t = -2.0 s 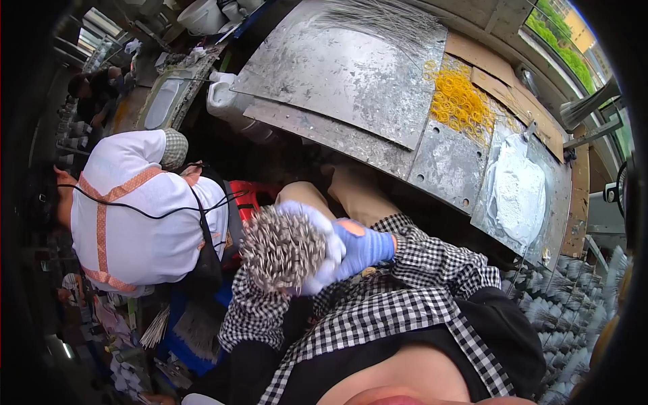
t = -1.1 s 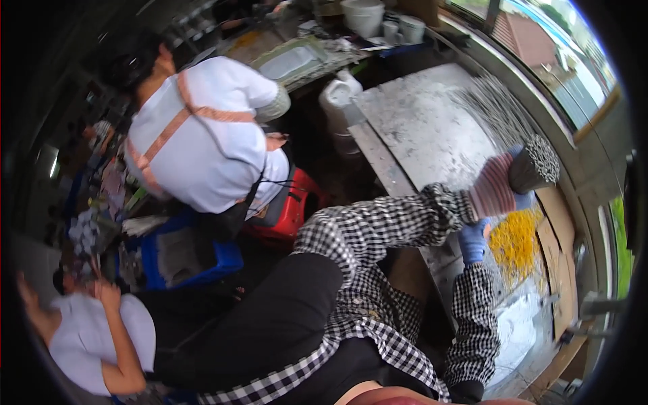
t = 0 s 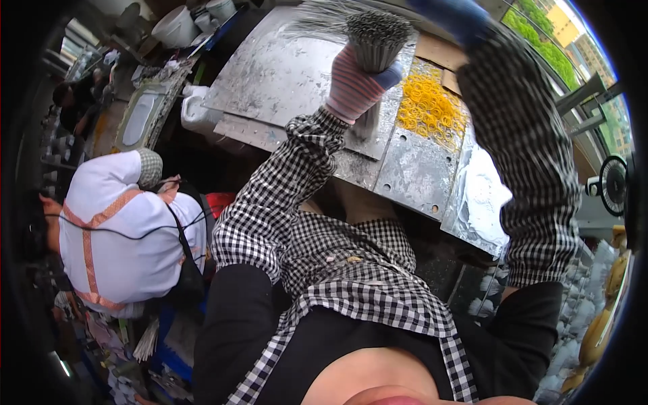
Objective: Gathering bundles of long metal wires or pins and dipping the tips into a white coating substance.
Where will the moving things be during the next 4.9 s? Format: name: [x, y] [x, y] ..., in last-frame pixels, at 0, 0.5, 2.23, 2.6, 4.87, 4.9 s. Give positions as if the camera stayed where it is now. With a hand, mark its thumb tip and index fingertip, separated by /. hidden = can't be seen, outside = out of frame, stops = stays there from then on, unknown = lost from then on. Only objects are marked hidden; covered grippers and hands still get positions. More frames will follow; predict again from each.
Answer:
large bundle of metal wires: [372, 76] [379, 116] [347, 167] [335, 186] [389, 198] [388, 197]
left hand: [402, 74]/[394, 51] [396, 73]/[381, 43] [367, 239]/[365, 223] [347, 233]/[370, 214] [384, 259]/[385, 241] [381, 258]/[380, 244]
right hand: outside [427, 214]/[394, 146] [349, 258]/[346, 251] [357, 254]/[336, 253] [367, 279]/[365, 266] [366, 279]/[363, 269]

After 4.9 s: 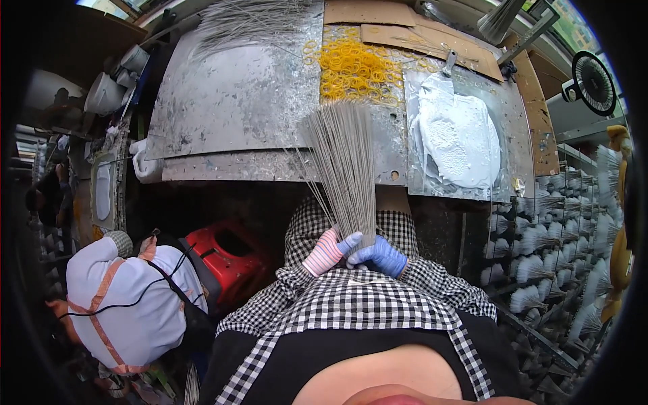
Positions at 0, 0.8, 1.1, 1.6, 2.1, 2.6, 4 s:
large bundle of metal wires: [346, 174] [348, 182] [348, 181] [349, 181] [351, 179] [354, 176] [367, 152]
small bundle of metal wires: hidden hidden hidden hidden [318, 188] [323, 190] [221, 92]
left hand: [359, 237]/[358, 222] [332, 238]/[330, 228] [340, 244]/[338, 230] [337, 241]/[339, 230] [334, 241]/[333, 234] [342, 246]/[341, 241] [229, 135]/[213, 131]
right hand: [351, 262]/[346, 252] [347, 256]/[339, 247] [348, 257]/[342, 248] [349, 255]/[339, 243] [348, 254]/[339, 243] [346, 255]/[343, 250] [377, 260]/[374, 236]

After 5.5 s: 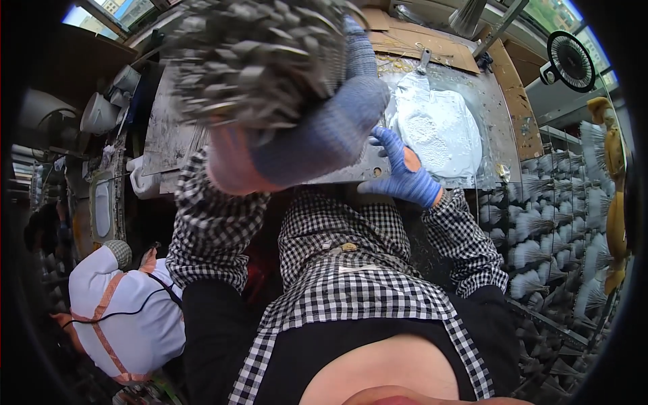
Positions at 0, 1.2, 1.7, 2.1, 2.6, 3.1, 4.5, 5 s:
large bundle of metal wires: [271, 76] [330, 66] [345, 95] [358, 99] [365, 104] [358, 107] [442, 104] [437, 107]
left hand: [338, 122]/[327, 94] [370, 33]/[347, 13] [384, 51]/outside [397, 66]/[375, 21] [342, 81]/[356, 50] [410, 77]/[416, 70] [405, 59]/[410, 40] [407, 63]/[414, 37]
right hand: [366, 188]/[371, 135] [314, 152]/[328, 79] [329, 155]/[337, 124] [327, 156]/[340, 119] [331, 142]/[339, 138] [327, 151]/[333, 135] [399, 120]/[405, 114] [399, 119]/[405, 114]

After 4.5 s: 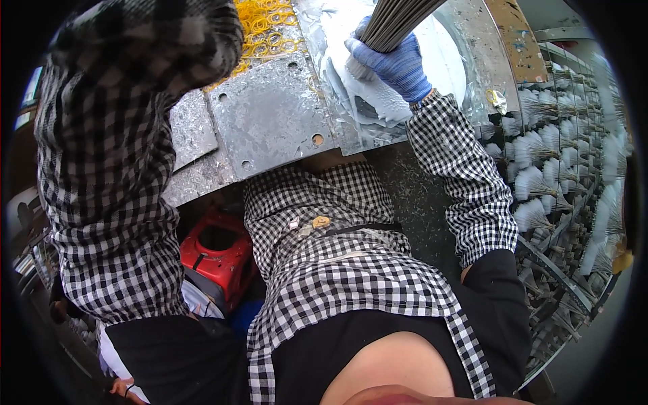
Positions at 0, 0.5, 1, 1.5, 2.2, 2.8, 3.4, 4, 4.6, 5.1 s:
large bundle of metal wires: [400, 18] [392, 24] [389, 25] [389, 26] [382, 25] [383, 18] [405, 1] [155, 131] [167, 193] [144, 199]
right hand: [346, 49]/[353, 38] [344, 47]/[353, 38] [349, 50]/[355, 40] [336, 47]/[347, 40] [341, 47]/[349, 38] [333, 43]/[346, 32] [298, 48]/[299, 16] [246, 54]/[240, 47] [216, 47]/[217, 41] [177, 180]/[180, 201]

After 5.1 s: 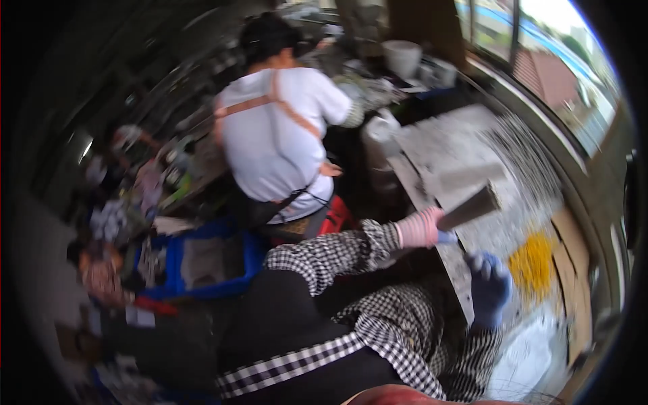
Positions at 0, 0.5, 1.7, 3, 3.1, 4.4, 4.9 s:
large bundle of metal wires: [454, 217] [401, 258] [438, 235] [445, 235] [444, 236] [379, 253] [385, 257]
left hand: [456, 240]/[446, 237] [416, 275]/[417, 267] [441, 268]/[447, 263] [442, 253]/[442, 241] [442, 251]/[443, 239] [371, 244]/[382, 248] [368, 240]/[382, 244]
right hand: [501, 273]/[486, 271] [432, 267]/[458, 223] [477, 262]/[480, 193] [423, 222]/[435, 205] [417, 226]/[428, 204] [456, 281]/[460, 278] [455, 278]/[459, 276]

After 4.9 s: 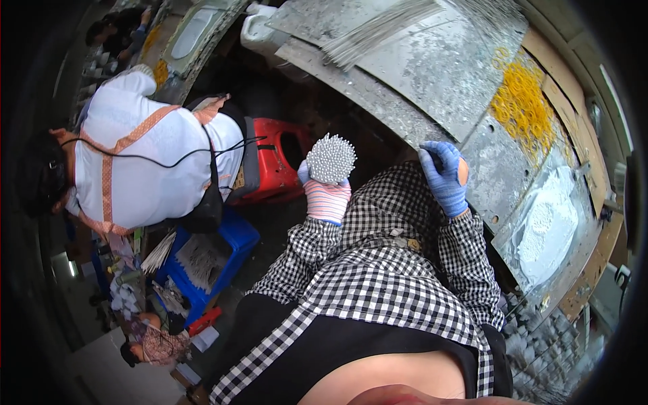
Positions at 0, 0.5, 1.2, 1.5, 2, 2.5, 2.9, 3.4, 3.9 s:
large bundle of metal wires: [330, 164] [341, 161] [553, 199] [550, 201] [549, 206] [542, 208] [541, 209] [554, 224] [555, 228]
yellow rubber band: hidden hidden [619, 185] [620, 194] [622, 201] [618, 209] [620, 210] hidden hidden
thin metal spreading rod: hidden [537, 294] [534, 251] [534, 252] [521, 232] [518, 224] [519, 226] [535, 250] [520, 229]
left hand: [301, 159]/[317, 154] [316, 147]/[341, 123] [542, 207]/[553, 186] [539, 207]/[550, 189] [539, 212]/[548, 192] [532, 214]/[543, 192] [532, 216]/[541, 192] [545, 232]/[562, 199] [548, 233]/[564, 202]
right hand: [423, 152]/[426, 148] [481, 234]/[490, 226] [500, 298]/[498, 293] [495, 298]/[494, 293] [483, 293]/[481, 288] [477, 290]/[476, 284] [479, 290]/[479, 284] [495, 300]/[493, 295] [482, 292]/[480, 287]

